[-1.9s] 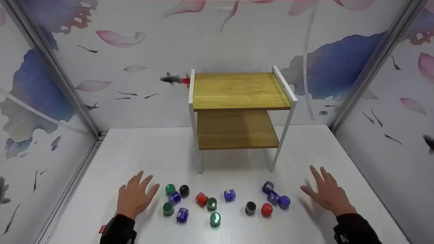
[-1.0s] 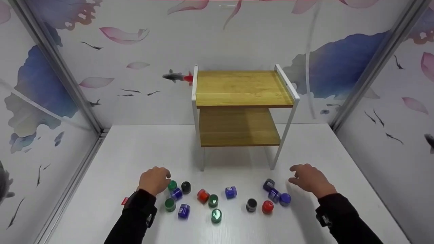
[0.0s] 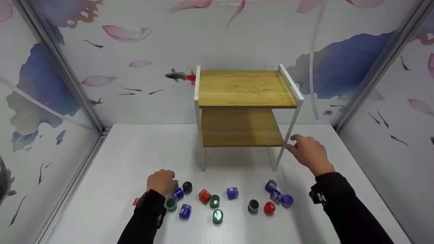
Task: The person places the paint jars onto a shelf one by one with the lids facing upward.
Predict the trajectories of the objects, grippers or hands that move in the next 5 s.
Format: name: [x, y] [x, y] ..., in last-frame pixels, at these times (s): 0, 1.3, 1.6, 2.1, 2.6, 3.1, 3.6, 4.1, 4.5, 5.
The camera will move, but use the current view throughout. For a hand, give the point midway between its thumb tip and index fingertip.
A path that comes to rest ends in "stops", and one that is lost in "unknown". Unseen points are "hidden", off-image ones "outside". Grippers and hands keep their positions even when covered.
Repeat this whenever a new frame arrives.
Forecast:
right hand: [290, 147] [289, 133] stops

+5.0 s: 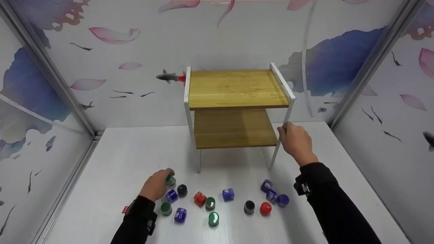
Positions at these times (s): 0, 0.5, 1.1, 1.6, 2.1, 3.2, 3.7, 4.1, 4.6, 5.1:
green-lidded paint jar: [170, 181] [173, 176] [179, 173] [189, 173] [201, 169] [216, 143] [211, 119] [207, 103] [198, 94] [197, 95]
left hand: [175, 180] [178, 175] [187, 172] [195, 172] [209, 169] [224, 145] [220, 120] [215, 104] [206, 94] [205, 93]

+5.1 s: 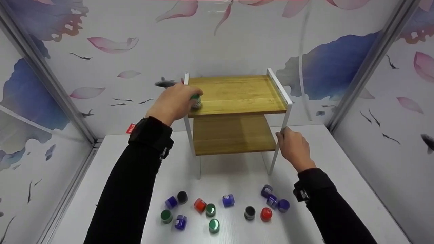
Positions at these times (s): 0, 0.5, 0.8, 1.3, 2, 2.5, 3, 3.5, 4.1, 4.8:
left hand: [203, 101] [203, 100] [203, 100] [204, 100] [187, 93] [165, 124] [174, 152] [175, 180] [173, 199] [174, 203]

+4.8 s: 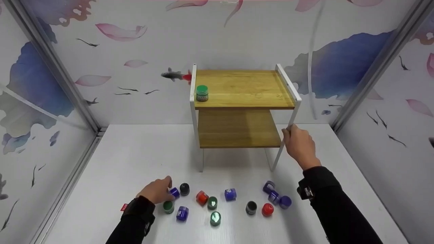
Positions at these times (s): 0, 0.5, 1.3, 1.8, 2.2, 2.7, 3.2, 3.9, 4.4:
blue-lidded paint jar: [174, 194] [171, 190] [170, 189] [171, 186] [171, 187] [172, 186] [173, 186] [174, 182] [177, 176]
left hand: [177, 194] [173, 189] [178, 184] [177, 185] [179, 185] [178, 185] [178, 183] [180, 180] [184, 175]

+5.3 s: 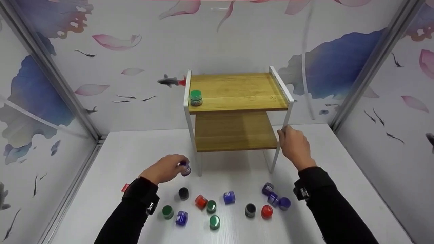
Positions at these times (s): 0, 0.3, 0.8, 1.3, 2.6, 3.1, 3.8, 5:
blue-lidded paint jar: [184, 169] [192, 166] [208, 161] [220, 153] [211, 100] stops
left hand: [192, 167] [198, 164] [215, 161] [227, 153] [219, 98] [219, 95] [219, 96] [193, 89]

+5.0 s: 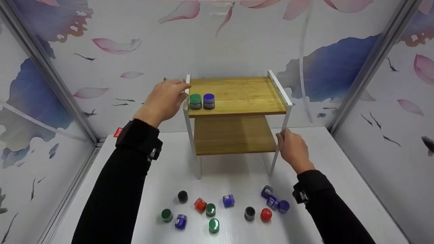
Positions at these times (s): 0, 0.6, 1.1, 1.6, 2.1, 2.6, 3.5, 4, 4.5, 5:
green-lidded paint jar: [167, 216] [167, 216] [167, 216] [167, 216] [167, 216] [166, 216] [164, 212] [163, 211] [164, 207] [166, 197]
left hand: [193, 92] [171, 122] [172, 163] [172, 195] [171, 213] [171, 215] [170, 211] [171, 210] [170, 205] [175, 197]

